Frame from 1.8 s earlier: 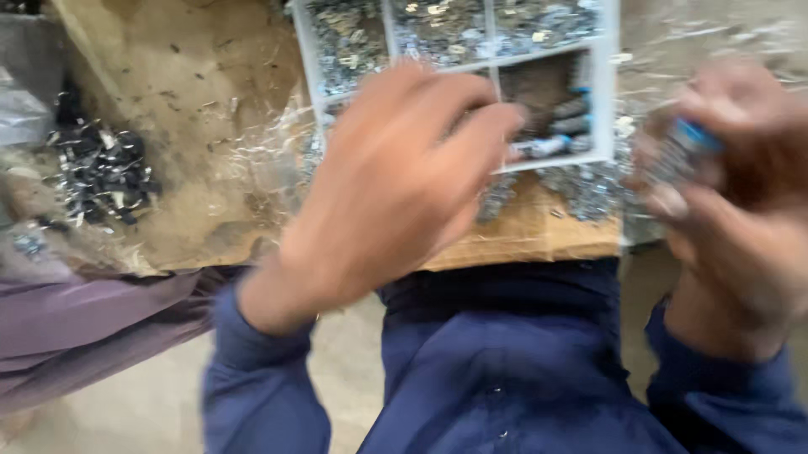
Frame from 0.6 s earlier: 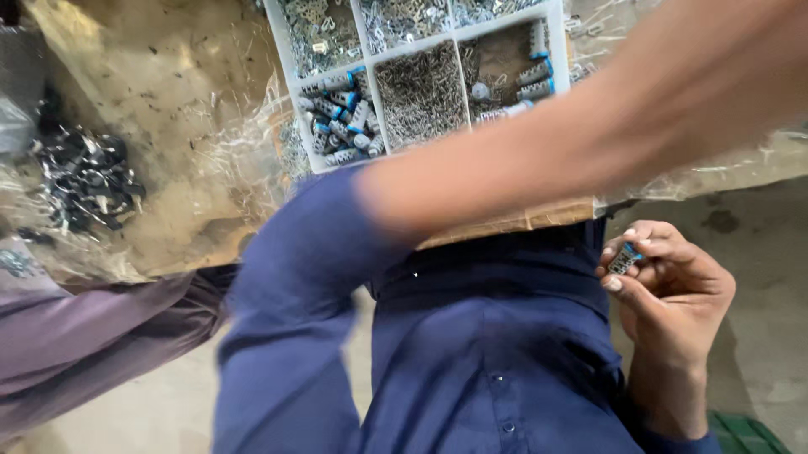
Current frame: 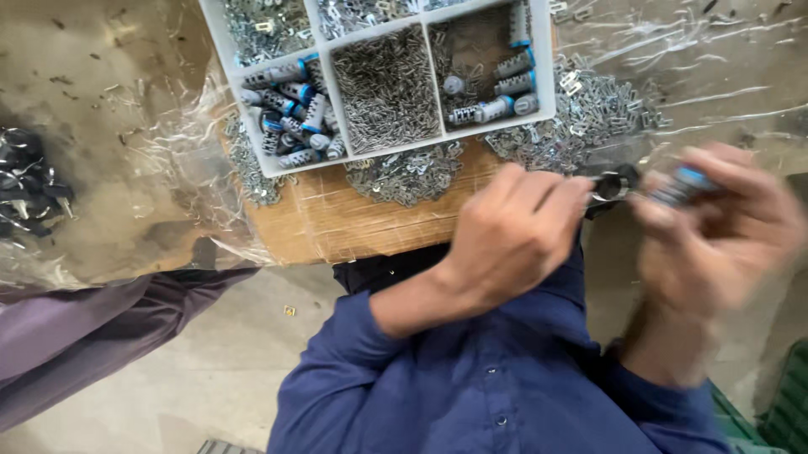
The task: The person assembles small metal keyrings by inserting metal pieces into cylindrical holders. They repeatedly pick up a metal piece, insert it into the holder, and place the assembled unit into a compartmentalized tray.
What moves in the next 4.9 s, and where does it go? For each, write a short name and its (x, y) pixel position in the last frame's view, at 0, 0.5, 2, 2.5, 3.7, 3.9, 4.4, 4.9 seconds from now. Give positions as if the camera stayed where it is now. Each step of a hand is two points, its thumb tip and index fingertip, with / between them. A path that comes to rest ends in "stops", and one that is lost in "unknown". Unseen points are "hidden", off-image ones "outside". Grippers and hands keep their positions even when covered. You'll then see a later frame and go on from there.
grey slotted lock cylinder with blue cap: (679, 187) (646, 169) (450, 292) (465, 278) (463, 264) (451, 271) (445, 315) (473, 280)
pair of black-headed keys on a ring: (610, 187) (603, 210) stops
left hand: (583, 198)/(588, 180) (431, 250)/(437, 235) (414, 290)/(410, 281) (376, 238)/(338, 199) (349, 253)/(340, 252) (411, 287)/(396, 282) (422, 319)/(414, 298) (381, 260)/(380, 263)
right hand: (651, 206)/(704, 177) (608, 202)/(657, 172) (453, 303)/(446, 266) (463, 291)/(463, 260) (462, 286)/(463, 246) (453, 289)/(454, 254) (450, 322)/(442, 290) (474, 297)/(474, 262)

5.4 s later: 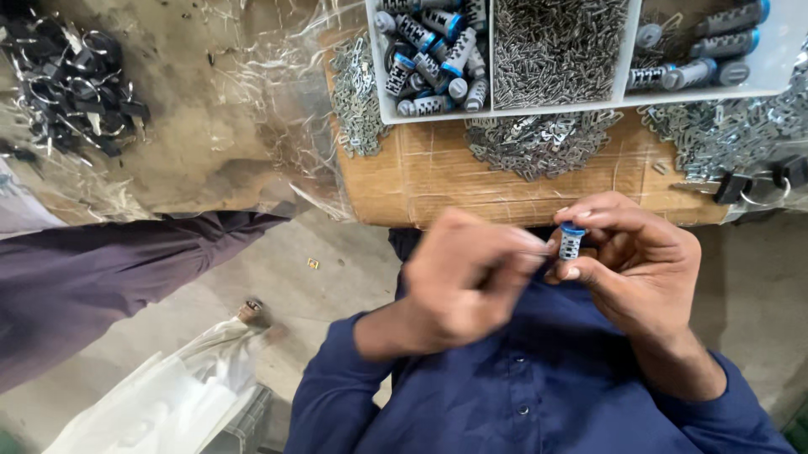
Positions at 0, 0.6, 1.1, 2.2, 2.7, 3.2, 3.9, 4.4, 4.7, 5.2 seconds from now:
grey slotted lock cylinder with blue cap: (569, 242) (538, 294) (583, 257) (630, 265) (592, 278) (667, 278) (619, 281) (631, 261) (608, 253) (616, 271)
left hand: (520, 245)/(517, 240) (525, 272)/(538, 258) (497, 246)/(508, 239) (625, 278)/(649, 262) (587, 280)/(600, 263) (593, 234)/(628, 202) (620, 283)/(625, 241) (577, 243)/(593, 228) (594, 269)/(620, 258) (611, 284)/(650, 278)
right hand: (566, 264)/(581, 221) (542, 303)/(544, 262) (575, 275)/(591, 239) (620, 289)/(641, 251) (587, 301)/(596, 254) (651, 301)/(678, 260) (616, 310)/(627, 272) (622, 280)/(642, 243) (597, 278)/(618, 236) (610, 302)/(629, 259)

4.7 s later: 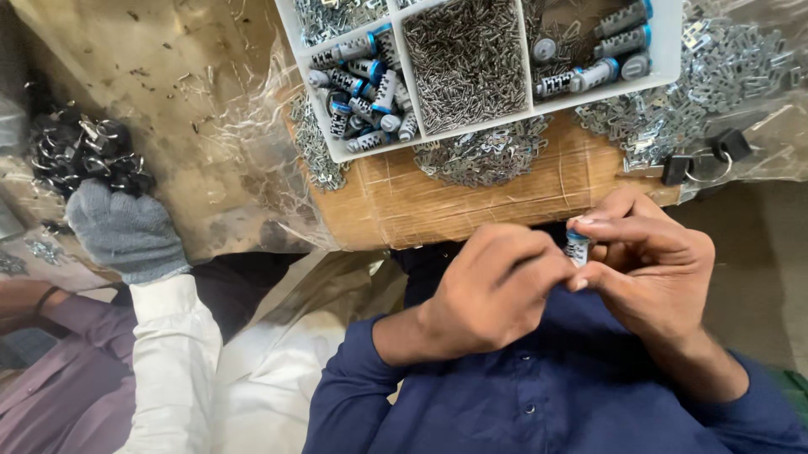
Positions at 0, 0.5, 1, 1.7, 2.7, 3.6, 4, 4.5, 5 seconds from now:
grey slotted lock cylinder with blue cap: (576, 248) (582, 266) (604, 273) (723, 219) hidden hidden hidden hidden hidden
grey slotted lock cylinder with blue cap: hidden hidden hidden hidden outside (512, 20) (506, 17) (511, 39) (515, 16)
pair of black-headed keys on a ring: (704, 159) (704, 159) (704, 159) (612, 232) hidden hidden hidden hidden hidden
left hand: (551, 269)/(564, 258) (570, 281)/(589, 275) (580, 296)/(628, 293) (600, 230)/(585, 187) (449, 81)/(435, 73) (471, 67)/(458, 43) (461, 54)/(444, 22) (467, 43)/(449, 32) (456, 50)/(441, 33)
right hand: (569, 275)/(582, 231) (581, 298)/(593, 253) (595, 309)/(610, 260) (729, 226)/(720, 219) outside (501, 42)/outside (504, 41)/outside (507, 66)/(530, 22) (512, 47)/outside

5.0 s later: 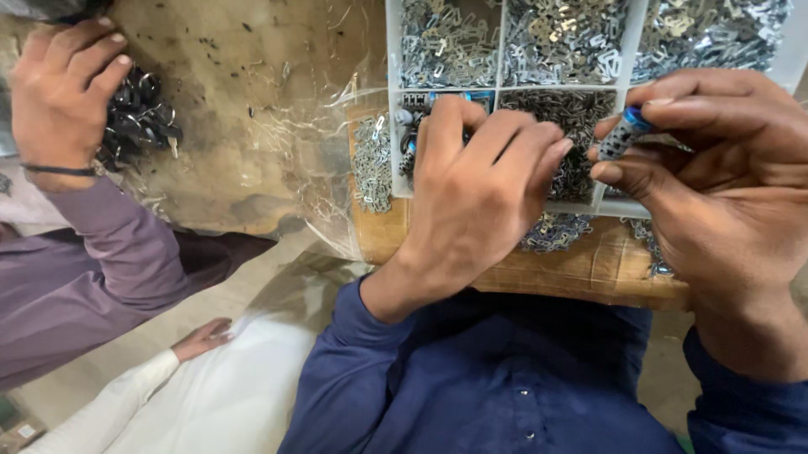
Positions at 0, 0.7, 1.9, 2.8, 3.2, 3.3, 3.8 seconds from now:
grey slotted lock cylinder with blue cap: (622, 134) (603, 147) (637, 126) (638, 130) (629, 140) (621, 145) (615, 147)
left hand: (559, 146)/(555, 130) (578, 160)/(562, 152) (570, 146)/(562, 129) (576, 154)/(563, 142) (588, 157)/(577, 146) (584, 163)/(574, 148) (580, 163)/(556, 159)
right hand: (607, 157)/(655, 116) (594, 166)/(633, 147) (618, 153)/(666, 107) (614, 150)/(665, 111) (612, 165)/(652, 137) (611, 164)/(640, 143) (596, 168)/(629, 145)

